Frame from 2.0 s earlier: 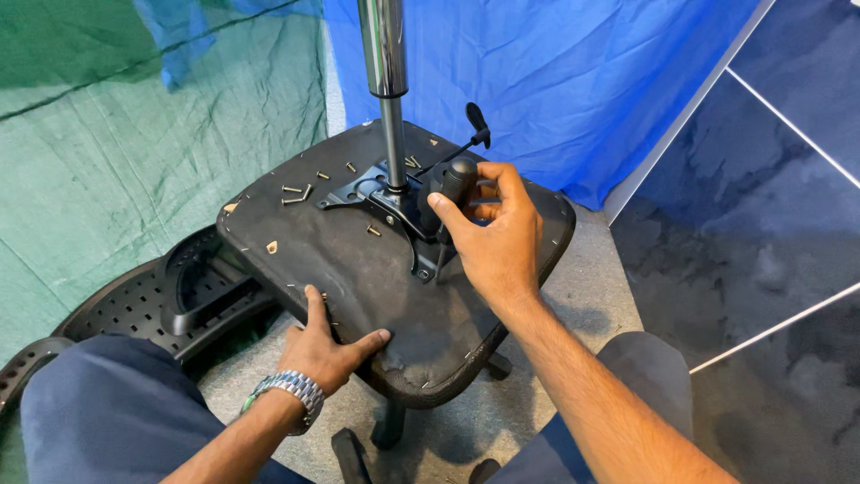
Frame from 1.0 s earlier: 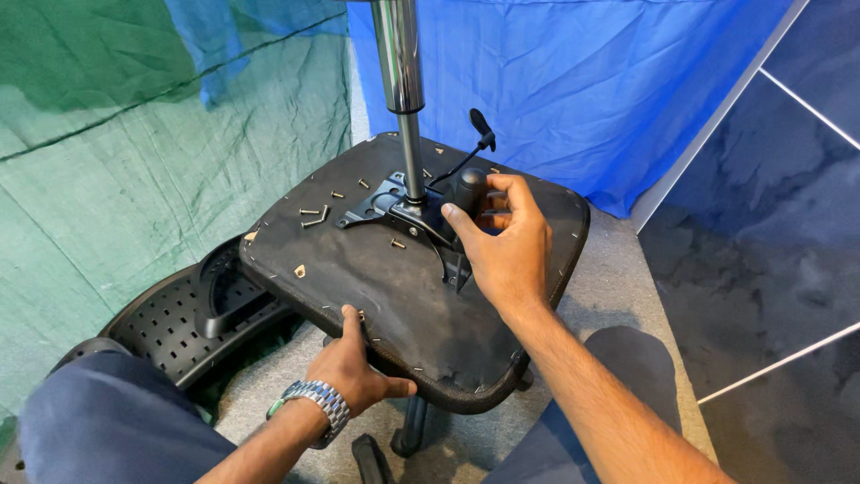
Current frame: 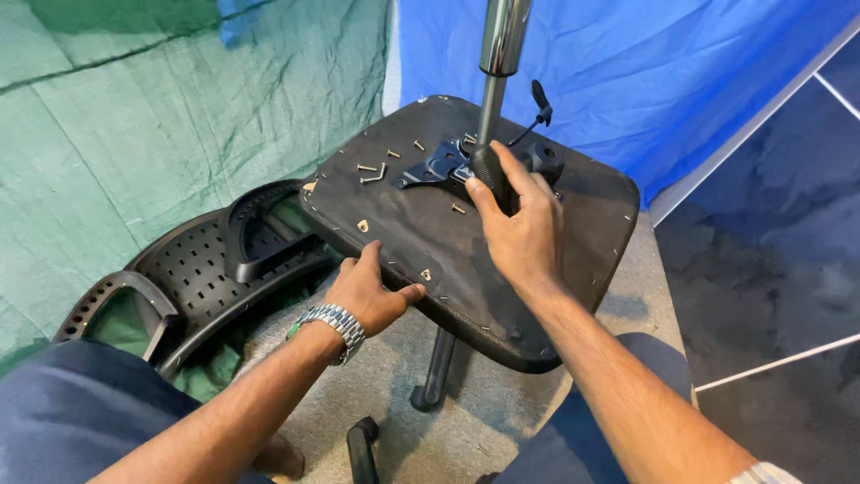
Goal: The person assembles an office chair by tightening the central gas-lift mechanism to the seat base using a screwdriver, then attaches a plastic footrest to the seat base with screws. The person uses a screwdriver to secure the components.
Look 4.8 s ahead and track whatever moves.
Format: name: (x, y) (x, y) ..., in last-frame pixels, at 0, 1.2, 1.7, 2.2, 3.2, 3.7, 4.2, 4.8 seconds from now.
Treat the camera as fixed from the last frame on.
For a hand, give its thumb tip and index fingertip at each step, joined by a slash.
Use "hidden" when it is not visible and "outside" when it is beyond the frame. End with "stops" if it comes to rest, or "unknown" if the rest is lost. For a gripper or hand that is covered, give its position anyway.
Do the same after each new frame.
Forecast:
black-handled screwdriver: (500, 192) (459, 235) (457, 229) (448, 230) (438, 225) (436, 221) (427, 232) (427, 232)
left hand: (420, 294)/(370, 240) (387, 274)/(341, 240) (377, 281)/(334, 246) (362, 291)/(318, 253) (305, 312)/(248, 288) (229, 347)/(173, 335) (103, 370)/(30, 365) outside
right hand: (475, 186)/(497, 147) (448, 245)/(452, 203) (458, 243)/(451, 210) (461, 240)/(447, 211) (450, 238)/(443, 214) (443, 231)/(445, 208) (341, 233)/(354, 196) (92, 286)/(164, 277)

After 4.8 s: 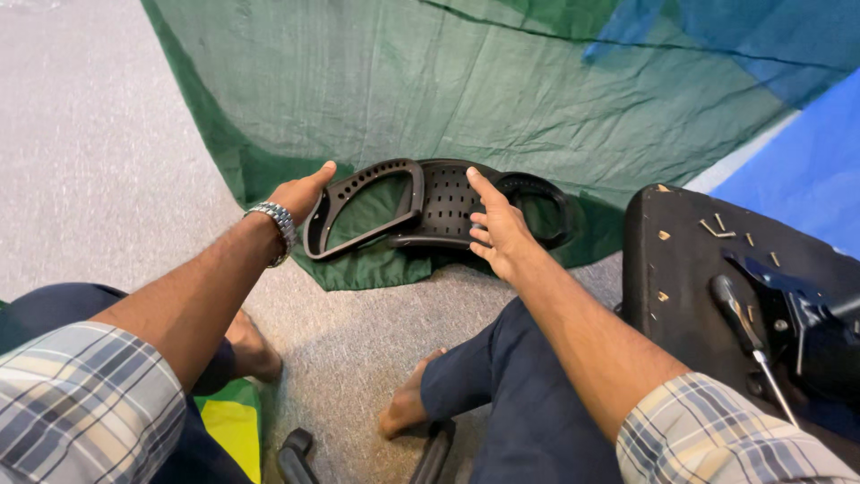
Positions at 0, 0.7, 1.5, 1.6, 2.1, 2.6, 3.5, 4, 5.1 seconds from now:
black plastic loop armrest: (365, 208) (365, 208) (365, 208) (365, 208) (365, 208) (378, 216) (383, 208) (405, 213) (461, 205)
left hand: (330, 164)/(317, 190) (305, 196)/(286, 223) (318, 197)/(302, 222) (319, 199)/(305, 226) (315, 215)/(300, 238) (324, 233)/(311, 249) (327, 215)/(323, 228) (353, 201)/(357, 208) (477, 229)/(436, 197)
right hand: (472, 177)/(482, 200) (431, 195)/(446, 220) (416, 197)/(431, 221) (413, 197)/(427, 221) (397, 207)/(411, 230) (388, 226)/(403, 245) (415, 225)/(420, 230) (457, 237)/(454, 247) (515, 172)/(480, 183)

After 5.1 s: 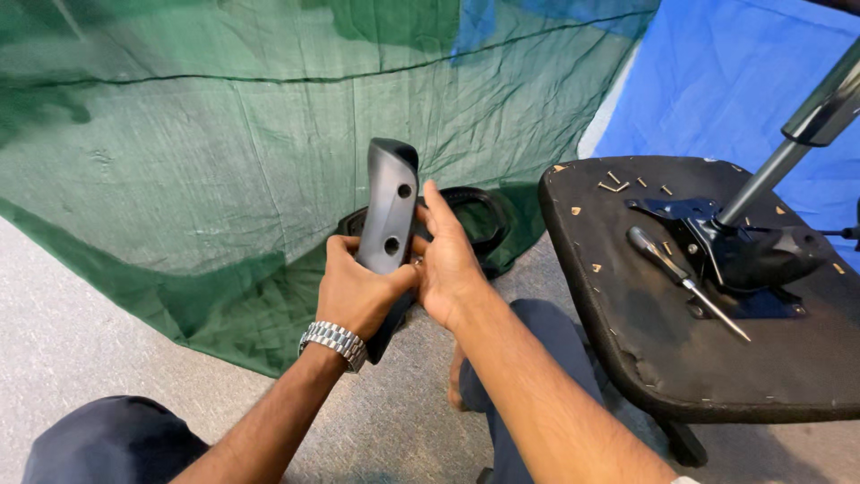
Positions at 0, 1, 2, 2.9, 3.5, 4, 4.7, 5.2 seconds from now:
black plastic loop armrest: (387, 242) (443, 273) (465, 260) (455, 316) (473, 342) (495, 335) (501, 387) (549, 440)
left hand: (413, 268)/(357, 246) (404, 262)/(452, 320) (398, 245)/(404, 246) (497, 297)/(454, 271) (495, 301)/(481, 283) (523, 289)/(512, 277) (546, 349)/(549, 336) (606, 424)/(596, 392)
right hand: (430, 193)/(398, 213) (493, 194)/(477, 206) (555, 268)/(543, 268) (554, 338)/(535, 364) (608, 339)/(572, 349) (643, 366)/(614, 371) (742, 398)/(691, 405) (808, 413)/(768, 413)

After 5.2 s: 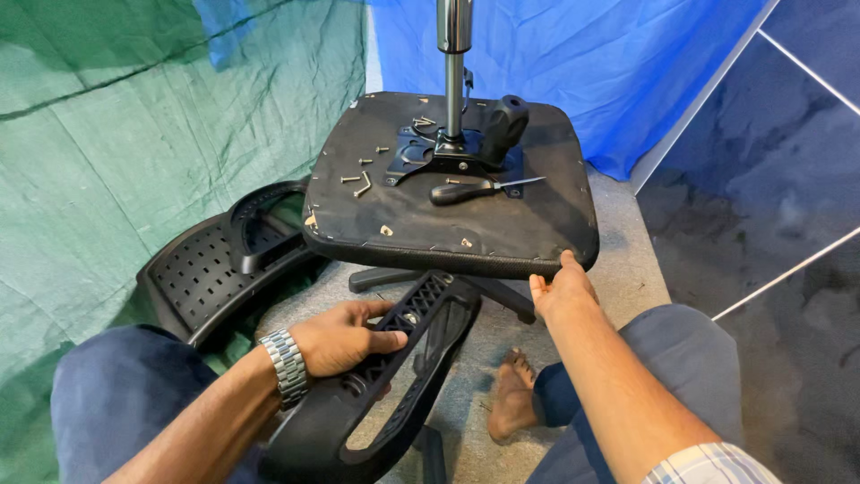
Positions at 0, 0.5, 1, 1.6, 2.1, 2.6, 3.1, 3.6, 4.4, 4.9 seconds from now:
black plastic loop armrest: (383, 376) (427, 340) (458, 299) (454, 284) (457, 285) (467, 280) (466, 281) (457, 287) (457, 282) (461, 278)
left hand: (402, 339)/(402, 317) (440, 331)/(455, 295) (470, 281)/(471, 255) (440, 265)/(452, 240) (357, 251)/(320, 243) (361, 258)/(358, 274) (360, 262)/(359, 274) (348, 269)/(344, 276) (368, 301)/(334, 246) (380, 298)/(354, 270)
right hand: (568, 248)/(552, 261) (540, 243)/(540, 250) (543, 248)/(572, 272) (484, 243)/(477, 252) (479, 241)/(471, 251) (482, 245)/(477, 249) (481, 245)/(479, 253) (474, 252)/(476, 269) (476, 249)/(475, 267) (484, 245)/(481, 267)

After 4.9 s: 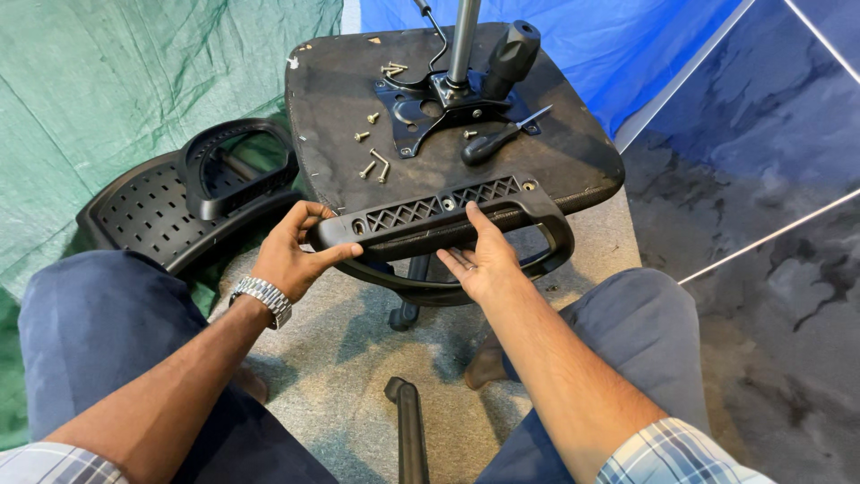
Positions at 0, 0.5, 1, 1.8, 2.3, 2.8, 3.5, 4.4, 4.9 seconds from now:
black office chair seat with gas lift: (450, 130) (450, 130) (450, 130) (450, 130) (447, 130) (438, 146) (432, 148) (432, 147) (441, 144)
black plastic loop armrest: (443, 237) (443, 238) (441, 238) (444, 239) (453, 241) (478, 241) (488, 237) (488, 241) (492, 242)
left hand: (358, 252)/(332, 220) (365, 251)/(335, 222) (361, 251)/(332, 224) (339, 219)/(300, 199) (354, 227)/(354, 235) (392, 254)/(390, 259) (409, 267)/(405, 273) (409, 260)/(401, 268) (420, 251)/(407, 270)
right hand: (470, 204)/(464, 226) (471, 206)/(463, 224) (469, 205)/(464, 221) (469, 206)/(465, 222) (480, 208)/(473, 227) (504, 209)/(502, 234) (514, 206)/(511, 227) (511, 205)/(507, 224) (514, 213)/(513, 224)

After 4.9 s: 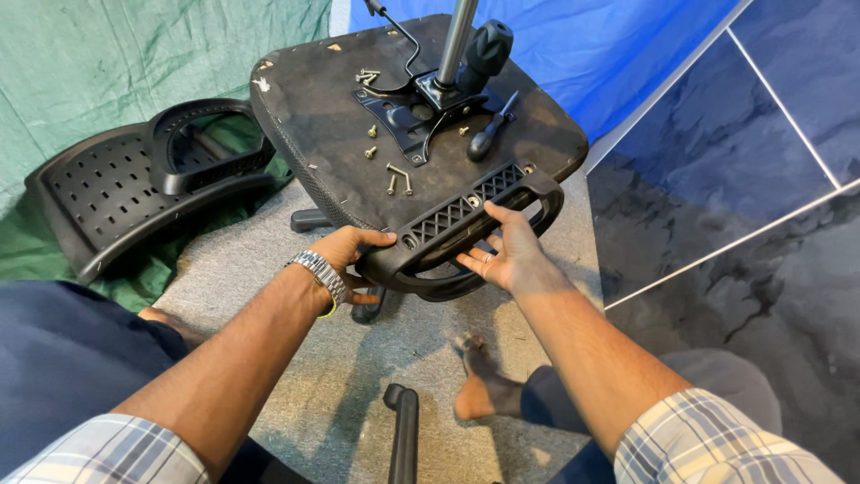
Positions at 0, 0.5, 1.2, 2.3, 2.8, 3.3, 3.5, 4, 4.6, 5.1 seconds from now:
black office chair seat with gas lift: (419, 132) (410, 130) (394, 132) (398, 131) (391, 136) (399, 122) stops
black plastic loop armrest: (464, 231) (475, 227) (488, 223) (484, 224) (486, 217) (492, 215) (493, 210) (491, 213) (495, 206) (503, 191)
left hand: (394, 235)/(378, 256) (408, 248)/(403, 267) (440, 267)/(434, 283) (430, 258)/(419, 275) (437, 254)/(428, 270) (445, 258)/(433, 269) (448, 254)/(435, 267) (443, 258)/(434, 272) (447, 252)/(433, 264) (443, 252)/(429, 263)
right hand: (486, 203)/(483, 216) (476, 200)/(485, 210) (492, 199)/(498, 204) (487, 203)/(501, 212) (480, 216)/(504, 215) (503, 189)/(530, 173) (505, 194)/(532, 186) (492, 201)/(517, 188) (465, 202)/(493, 179) (431, 196)/(434, 180)

